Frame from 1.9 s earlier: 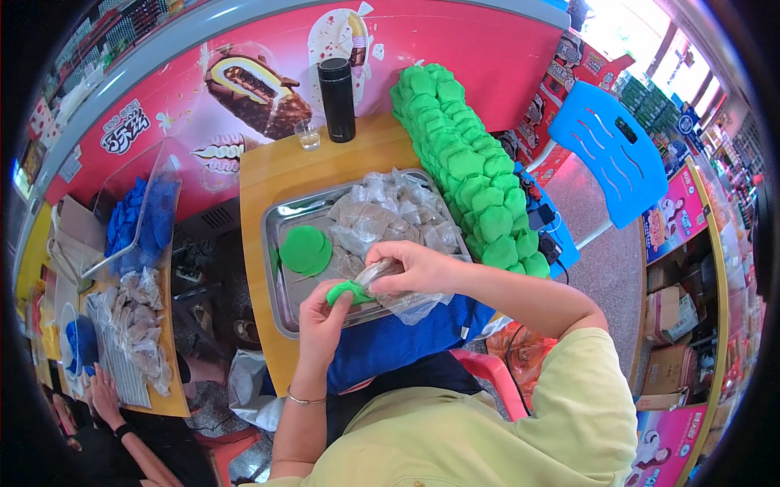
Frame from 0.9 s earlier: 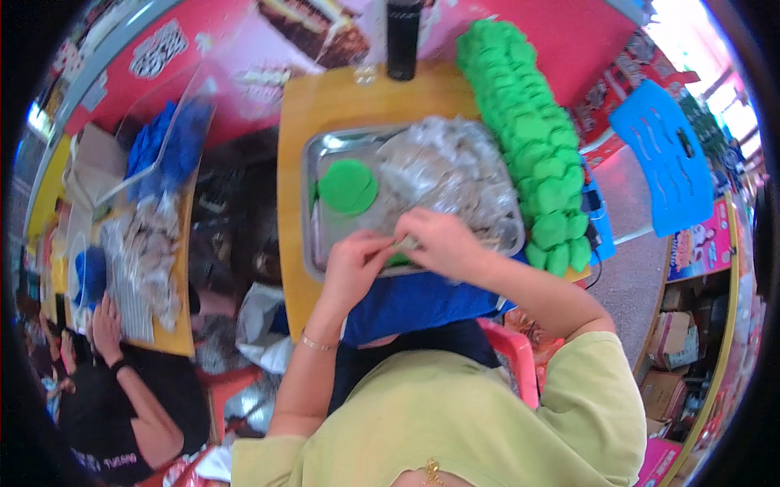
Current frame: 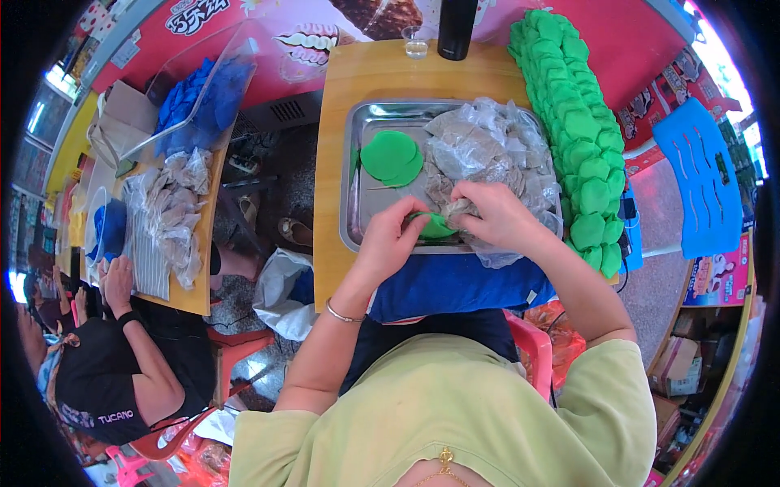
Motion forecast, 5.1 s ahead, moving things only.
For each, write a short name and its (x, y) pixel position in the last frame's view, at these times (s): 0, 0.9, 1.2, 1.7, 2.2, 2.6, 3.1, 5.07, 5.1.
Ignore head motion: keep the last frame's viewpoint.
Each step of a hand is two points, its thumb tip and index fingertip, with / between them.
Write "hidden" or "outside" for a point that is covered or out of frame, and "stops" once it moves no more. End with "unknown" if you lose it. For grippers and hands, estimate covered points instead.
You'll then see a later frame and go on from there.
green fabric pouch: (435, 226) (430, 216) (440, 206) (451, 206) (453, 213) (447, 217) (443, 233) stops
small clear bag of sandy filling: (458, 213) (466, 208) (468, 205) (475, 203) (473, 208) (473, 220) (474, 227) (478, 217) (477, 217)
left hand: (425, 219)/(425, 212) (450, 230)/(441, 194) (446, 228)/(425, 218) (446, 230)/(451, 218) (452, 237)/(457, 229) (455, 239)/(456, 223) (449, 219)/(449, 215) (454, 217)/(458, 205) (453, 216)/(457, 204)
right hand: (464, 223)/(460, 196) (459, 218)/(466, 196) (459, 214)/(471, 194) (460, 211)/(476, 190) (471, 214)/(478, 197) (472, 228)/(469, 213) (473, 233)/(466, 217) (466, 217)/(478, 203) (466, 219)/(476, 205)

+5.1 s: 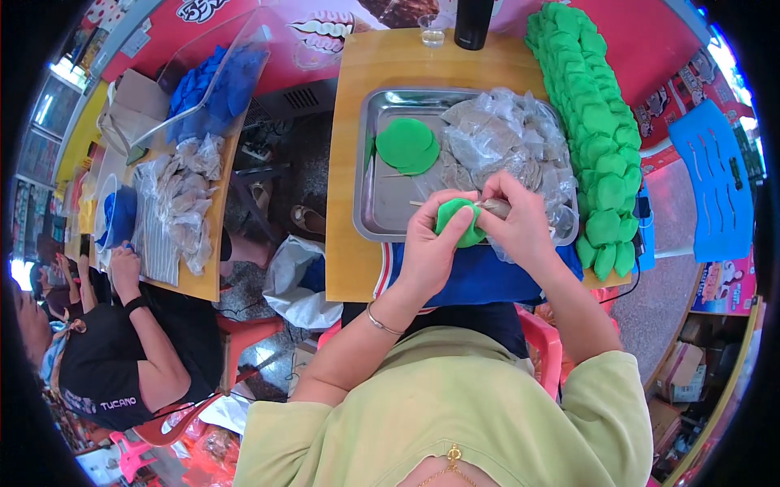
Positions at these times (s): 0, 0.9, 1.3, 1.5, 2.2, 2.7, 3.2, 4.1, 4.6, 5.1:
green fabric pouch: (458, 222) (445, 207) (456, 211) (447, 207) (452, 216) (459, 213) (462, 210) (463, 223) (460, 222) (455, 221)
small clear bag of sandy filling: (494, 208) (482, 214) (494, 211) (490, 213) (476, 219) (483, 205) (478, 211) (473, 203) (472, 208) (465, 208)
left hand: (470, 206)/(473, 193) (462, 199)/(460, 195) (452, 198)/(458, 194) (441, 192)/(450, 187) (449, 192)/(461, 191) (464, 216)/(451, 201) (458, 220)/(451, 215) (451, 220)/(461, 211) (450, 219)/(453, 212) (449, 220)/(453, 214)
right hand: (482, 209)/(493, 195) (470, 212)/(475, 191) (479, 205)/(482, 191) (468, 222)/(466, 204) (471, 220)/(478, 200) (480, 206)/(494, 199) (473, 209)/(490, 200) (484, 218)/(486, 196) (480, 210)/(479, 197) (476, 215)/(471, 205)

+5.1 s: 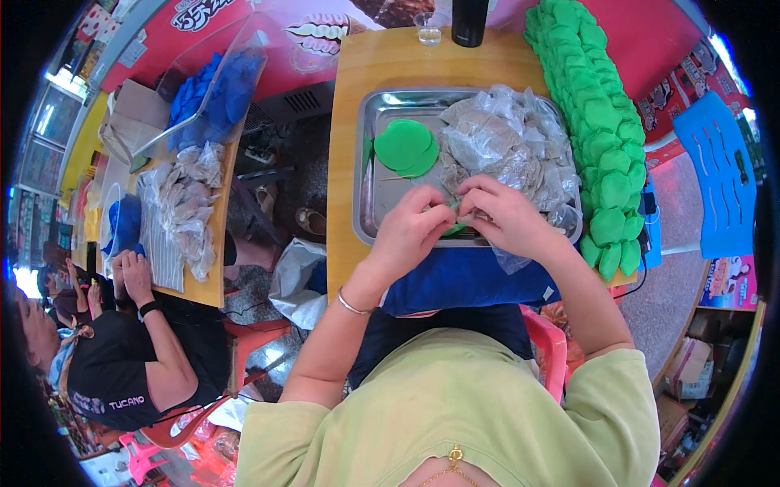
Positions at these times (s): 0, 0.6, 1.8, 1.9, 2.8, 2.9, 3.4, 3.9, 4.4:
green fabric pouch: (455, 224) (449, 221) (456, 220) (456, 221) (472, 218) (471, 221) (458, 225) (452, 215) (455, 231)
wooden chopstick: hidden (506, 222) (522, 221) (523, 222) (529, 224) (530, 224) (526, 222) (522, 220) (514, 223)
left hand: (449, 223)/(452, 217) (439, 231)/(443, 222) (442, 224)/(448, 218) (442, 224)/(447, 217) (449, 239)/(456, 234) (450, 238)/(455, 232) (442, 228)/(449, 220) (424, 229)/(433, 218) (454, 238)/(463, 212)
right hand: (476, 217)/(471, 207) (472, 227)/(460, 219) (473, 223)/(469, 212) (470, 222)/(469, 211) (478, 225)/(472, 206) (480, 227)/(472, 211) (477, 213)/(476, 204) (475, 203)/(470, 198) (477, 244)/(476, 226)

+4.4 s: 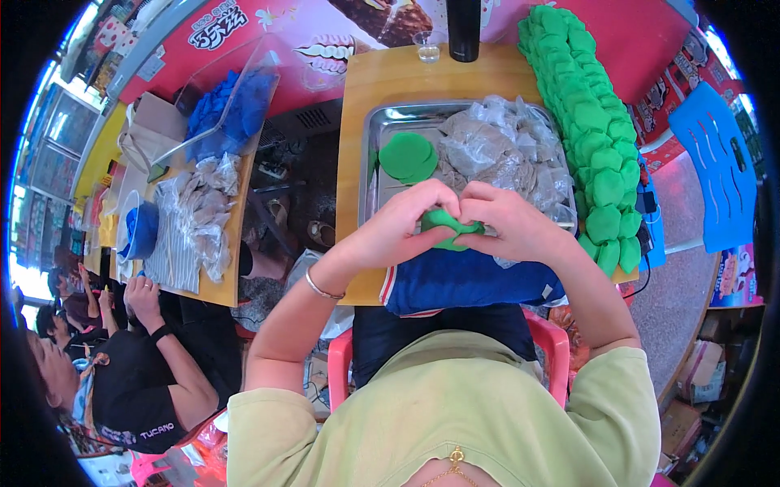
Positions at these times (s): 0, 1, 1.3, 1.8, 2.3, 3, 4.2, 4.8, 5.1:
green fabric pouch: (450, 228) (468, 250) (474, 265) (462, 265) (449, 308) (450, 304) (449, 294) (454, 271) (540, 280)
left hand: (449, 234)/(456, 209) (473, 253)/(468, 223) (478, 266)/(472, 236) (465, 259)/(461, 240) (455, 296)/(454, 291) (454, 291)/(450, 292) (442, 292)/(444, 275) (447, 280)/(440, 260) (382, 248)/(449, 232)
right hand: (470, 240)/(469, 222) (490, 270)/(494, 246) (499, 277)/(507, 258) (481, 292)/(480, 263) (453, 322)/(459, 296) (453, 310)/(464, 290) (462, 302)/(467, 287) (459, 270)/(463, 251) (508, 255)/(488, 244)

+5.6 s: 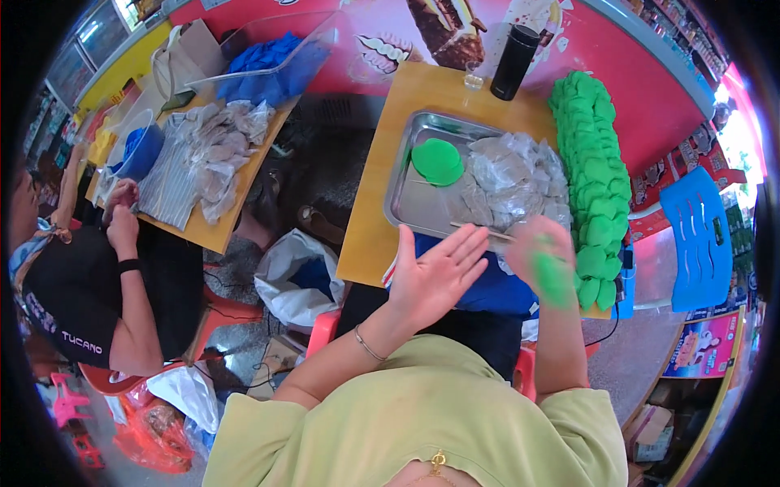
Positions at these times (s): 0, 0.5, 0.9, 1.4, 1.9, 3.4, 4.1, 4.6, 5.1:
green fabric pouch: (551, 278) (483, 264) (466, 253) (471, 253) (458, 212) (467, 202) (483, 213) (502, 209) (510, 215)
left hand: (405, 223)/(480, 225) (402, 217)/(475, 210) (407, 222)/(476, 216) (410, 221)/(481, 212) (385, 202)/(456, 177) (464, 206)/(471, 181) (477, 194)/(492, 196) (505, 215)/(503, 195) (506, 230)/(505, 212)
right hand: (520, 253)/(513, 249) (486, 243)/(491, 231) (508, 267)/(514, 246) (547, 472)/outside (457, 254)/(472, 202) (481, 208)/(479, 187) (499, 210)/(500, 201) (516, 205)/(520, 195) (518, 210)/(528, 203)

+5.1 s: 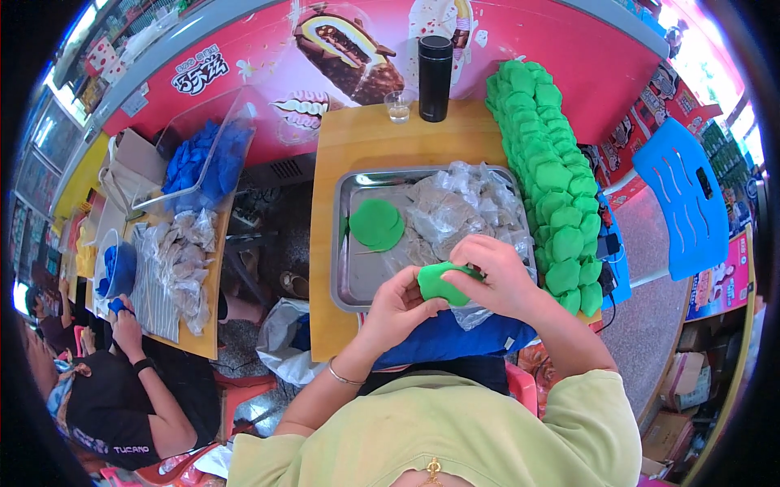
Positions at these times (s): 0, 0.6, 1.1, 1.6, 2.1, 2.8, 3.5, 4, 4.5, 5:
green fabric pouch: (446, 282) (449, 280) (428, 275) (536, 186) (539, 90) (526, 87) hidden hidden hidden hidden
left hand: (446, 298)/(443, 277) (364, 251)/(424, 239) (420, 279)/(436, 257) (419, 285)/(432, 270) (384, 288)/(390, 283) (388, 291)/(394, 287) (577, 480)/(601, 457) unknown
right hand: (452, 278)/(462, 267) (435, 265)/(441, 254) (428, 267)/(440, 254) (542, 169)/(551, 171) (544, 80)/(548, 83) (539, 74)/(542, 71) (476, 187)/(469, 180) (457, 230)/(450, 221) (449, 263)/(448, 257) (396, 223)/(382, 217)

